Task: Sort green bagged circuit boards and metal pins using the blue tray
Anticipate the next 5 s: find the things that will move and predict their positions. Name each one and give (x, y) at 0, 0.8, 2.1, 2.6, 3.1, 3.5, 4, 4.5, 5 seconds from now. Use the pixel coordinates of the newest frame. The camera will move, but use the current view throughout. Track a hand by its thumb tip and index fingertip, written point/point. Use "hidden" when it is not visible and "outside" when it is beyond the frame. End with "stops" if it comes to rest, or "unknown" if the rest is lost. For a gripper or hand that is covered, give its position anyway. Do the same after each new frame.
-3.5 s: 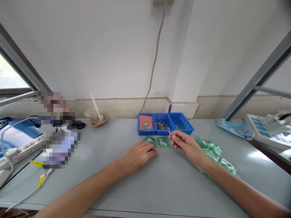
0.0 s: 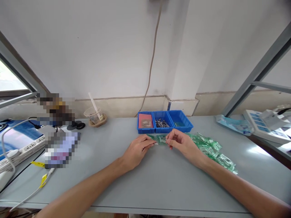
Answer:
small silver metal pin: (166, 140) (165, 134) (168, 129) (168, 128) (172, 129) (173, 127) (170, 128) (169, 131) (169, 127)
small silver metal pin: (156, 144) (159, 153) (158, 156) stops
left hand: (153, 144)/(158, 143) (155, 153)/(158, 152) (157, 153)/(157, 153) (156, 154)/(158, 153) (156, 155)/(157, 154) (157, 155)/(156, 154) (157, 156)/(155, 153) (158, 159)/(157, 152) (156, 158)/(152, 150)
right hand: (166, 140)/(171, 142) (167, 131)/(164, 130) (170, 131)/(166, 128) (170, 130)/(168, 135) (172, 129)/(171, 132) (172, 128)/(174, 130) (171, 129)/(169, 133) (170, 131)/(171, 133) (170, 129)/(168, 132)

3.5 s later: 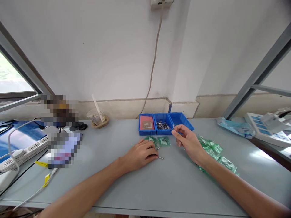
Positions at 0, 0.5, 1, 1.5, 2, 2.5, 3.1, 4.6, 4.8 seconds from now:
small silver metal pin: (174, 129) (170, 130) (170, 132) (170, 129) (166, 131) (164, 133) (169, 128) (160, 154) (160, 154)
small silver metal pin: (158, 148) (158, 148) (158, 148) (157, 149) (157, 149) (158, 149) (160, 152) (157, 154) (157, 155)
left hand: (158, 157)/(157, 156) (158, 158)/(156, 155) (159, 161)/(157, 154) (157, 160)/(153, 152) (156, 156)/(150, 154) (157, 160)/(152, 154) (157, 158)/(157, 154) stops
right hand: (173, 130)/(175, 132) (171, 131)/(170, 135) (171, 133)/(172, 135) (171, 131)/(169, 134) (168, 135)/(169, 136) (167, 134)/(165, 139) (171, 130)/(172, 138) (163, 155)/(164, 157) (164, 155)/(165, 157)

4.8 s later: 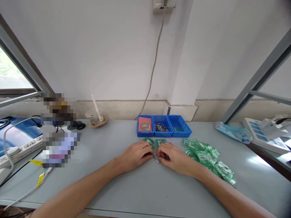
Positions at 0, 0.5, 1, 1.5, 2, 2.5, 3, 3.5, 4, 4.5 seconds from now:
small silver metal pin: (157, 156) (159, 147) (164, 143) (163, 141) (166, 134) (167, 137) (163, 138) (168, 131) (169, 131) (155, 147)
small silver metal pin: (156, 160) (158, 159) (157, 160) (157, 156) (156, 154) (156, 151) (156, 153) (152, 146) stops
small silver metal pin: (154, 157) hidden hidden hidden hidden (146, 155) stops
left hand: (152, 156)/(152, 156) (152, 156)/(154, 156) (153, 157)/(153, 157) (152, 154)/(152, 155) (150, 151)/(153, 152) (148, 150)/(155, 150) (151, 152)/(155, 152) (149, 147)/(152, 147) stops
right hand: (161, 157)/(162, 160) (163, 147)/(164, 149) (166, 141)/(167, 143) (167, 135)/(169, 137) (168, 134)/(167, 135) (169, 133)/(167, 137) (165, 139)/(164, 137) (171, 130)/(171, 139) (172, 129)/(171, 139) (160, 144)/(159, 147)

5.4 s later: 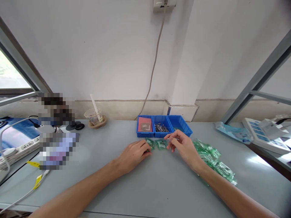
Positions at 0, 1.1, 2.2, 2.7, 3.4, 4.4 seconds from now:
small silver metal pin: (165, 139) (167, 135) (170, 134) (169, 134) (169, 134) (167, 137)
left hand: (150, 153)/(148, 152) (152, 159)/(152, 159) (150, 162)/(142, 160) (153, 163)/(146, 161) (148, 159)/(150, 158) (149, 156)/(151, 156)
right hand: (170, 136)/(172, 141) (169, 134)/(165, 135) (171, 134)/(170, 138) stops

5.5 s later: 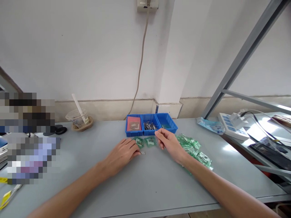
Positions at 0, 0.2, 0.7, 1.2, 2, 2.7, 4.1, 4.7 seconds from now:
small silver metal pin: (156, 131) (157, 129) (148, 140) (145, 145) (155, 128) (155, 129) (158, 128) (153, 133)
small silver metal pin: (143, 153) (143, 151) (142, 147) (141, 147) (139, 150) (139, 150) (142, 150) (143, 150)
right hand: (155, 131)/(158, 138) (157, 128)/(160, 137) (150, 139)/(150, 140) (149, 142)/(150, 146) (157, 130)/(155, 127) (157, 129)/(157, 136) (158, 130)/(159, 133) (157, 134)/(157, 136)

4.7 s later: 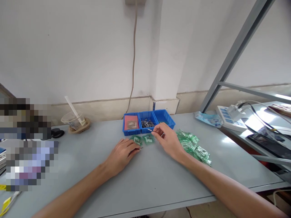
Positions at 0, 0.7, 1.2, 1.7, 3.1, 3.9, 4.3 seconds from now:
small silver metal pin: (150, 130) (152, 129) (156, 123) (155, 127) (154, 126) stops
right hand: (154, 132)/(155, 133) (152, 131)/(154, 132) (156, 126)/(156, 128) (154, 128)/(156, 129) (155, 127)/(156, 129) (155, 126)/(157, 129) (156, 124)/(157, 132)

